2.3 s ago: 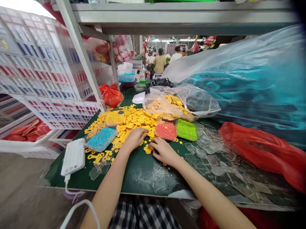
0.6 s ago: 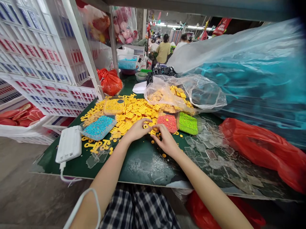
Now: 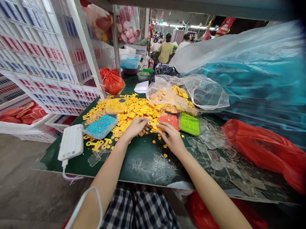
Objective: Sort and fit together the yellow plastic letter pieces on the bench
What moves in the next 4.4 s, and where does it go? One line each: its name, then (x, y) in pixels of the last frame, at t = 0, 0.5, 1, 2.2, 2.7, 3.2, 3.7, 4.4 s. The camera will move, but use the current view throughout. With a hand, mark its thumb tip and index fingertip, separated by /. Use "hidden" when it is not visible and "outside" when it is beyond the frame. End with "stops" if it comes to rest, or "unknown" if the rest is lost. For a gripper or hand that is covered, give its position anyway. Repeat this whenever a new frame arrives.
yellow slotted plastic piece with ring: (154, 127) (162, 124) (161, 125) (148, 141) stops
left hand: (150, 119)/(152, 124) (154, 142)/(156, 139) (144, 126)/(144, 125) (107, 123)/(103, 127) (143, 126)/(141, 128) (151, 137)/(150, 138) (152, 138)/(153, 138) (149, 137)/(149, 136)
right hand: (157, 131)/(154, 127) (165, 126)/(162, 124) (163, 129)/(161, 126) (150, 144)/(149, 140) (151, 144)/(153, 139) stops

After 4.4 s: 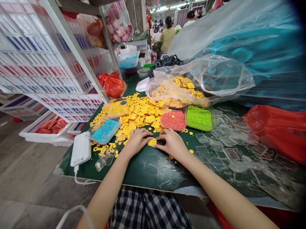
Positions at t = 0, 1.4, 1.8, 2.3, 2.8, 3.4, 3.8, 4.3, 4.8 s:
left hand: (152, 138)/(153, 136) (133, 103)/(131, 103) (154, 136)/(154, 137) (154, 141)/(155, 140) (151, 138)/(152, 139) (152, 139)/(153, 138) (125, 104)/(124, 106) (179, 113)/(178, 113) (181, 117)/(179, 117)
right hand: (154, 146)/(156, 140) (152, 147)/(155, 141) (152, 147)/(155, 138) (152, 147)/(154, 141) (153, 147)/(155, 141) (152, 147)/(154, 141) (149, 142)/(153, 140) (147, 149)/(154, 147) (150, 146)/(154, 145)

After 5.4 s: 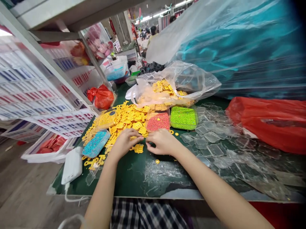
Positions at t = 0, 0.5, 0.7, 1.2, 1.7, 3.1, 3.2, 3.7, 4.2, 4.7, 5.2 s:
left hand: (144, 137)/(142, 139) (141, 148)/(142, 149) (137, 145)/(139, 145) (141, 150)/(142, 151) (139, 147)/(141, 146) stops
right hand: (148, 144)/(151, 146) (142, 153)/(145, 150) (140, 151)/(145, 148) (142, 155)/(144, 152) (142, 153)/(146, 152) (150, 153)/(150, 155) (147, 152)/(147, 153) (142, 149)/(143, 151) (146, 148)/(146, 148) (150, 143)/(150, 141) (150, 142)/(151, 144)

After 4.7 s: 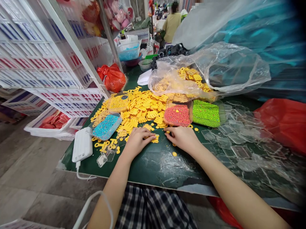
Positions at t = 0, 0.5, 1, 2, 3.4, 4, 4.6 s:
left hand: (155, 137)/(155, 138) (155, 138)/(156, 137) (155, 138)/(156, 137) (155, 138)/(156, 137) (156, 130)/(155, 132) (205, 106)/(202, 108) (203, 115)/(200, 115)
right hand: (166, 133)/(164, 131) (167, 133)/(166, 134) (167, 133)/(167, 133) (158, 139)/(158, 140) (156, 140)/(155, 141) (155, 156)/(156, 148) (152, 155)/(151, 144)

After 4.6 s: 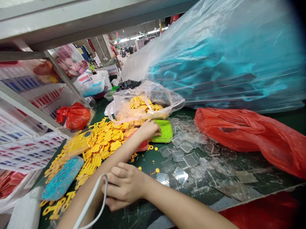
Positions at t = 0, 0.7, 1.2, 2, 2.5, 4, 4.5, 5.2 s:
left hand: (160, 135)/(158, 135) (132, 151)/(134, 150) (110, 175)/(114, 173) (115, 182)/(120, 178) (118, 181)/(122, 177) (118, 179)/(121, 173) (115, 175)/(118, 171) (116, 152)/(117, 160)
right hand: (101, 206)/(103, 191) (103, 204)/(99, 198) (121, 176)/(118, 179) (122, 178)/(121, 181) (122, 177)/(121, 181) (123, 175)/(119, 171) (120, 177)/(119, 172) (110, 192)/(114, 186)

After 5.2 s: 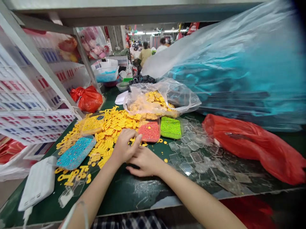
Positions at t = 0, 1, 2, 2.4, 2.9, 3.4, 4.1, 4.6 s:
yellow slotted plastic piece with ring: hidden hidden (125, 157) (126, 157) (126, 157) (127, 158) (128, 159) (155, 98)
clear square plastic cover: hidden hidden (126, 158) (127, 158) (127, 158) (128, 158) (129, 159) (156, 98)
right hand: (126, 169)/(128, 165) (140, 152)/(139, 153) (126, 162)/(127, 155) (127, 162)/(130, 155) (128, 162)/(131, 155) (129, 162)/(131, 156) (126, 156)/(130, 161) (151, 99)/(156, 104)

